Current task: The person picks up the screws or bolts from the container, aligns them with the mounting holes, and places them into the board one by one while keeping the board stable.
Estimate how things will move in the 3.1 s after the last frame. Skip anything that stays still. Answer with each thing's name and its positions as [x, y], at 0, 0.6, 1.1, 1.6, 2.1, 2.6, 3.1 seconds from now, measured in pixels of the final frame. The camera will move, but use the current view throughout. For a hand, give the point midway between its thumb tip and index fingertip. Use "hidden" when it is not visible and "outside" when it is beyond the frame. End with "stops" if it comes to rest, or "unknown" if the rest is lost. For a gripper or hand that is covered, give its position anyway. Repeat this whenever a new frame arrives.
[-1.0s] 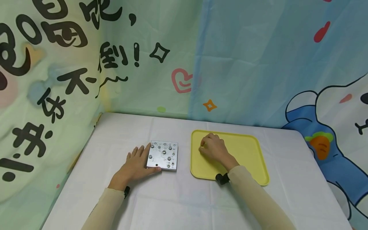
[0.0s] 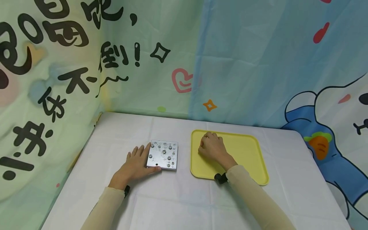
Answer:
small silver screw: hidden hidden [193, 142] [183, 141] [176, 141] stops
right hand: [212, 146] [211, 144] [205, 141] [196, 140] [190, 140] stops

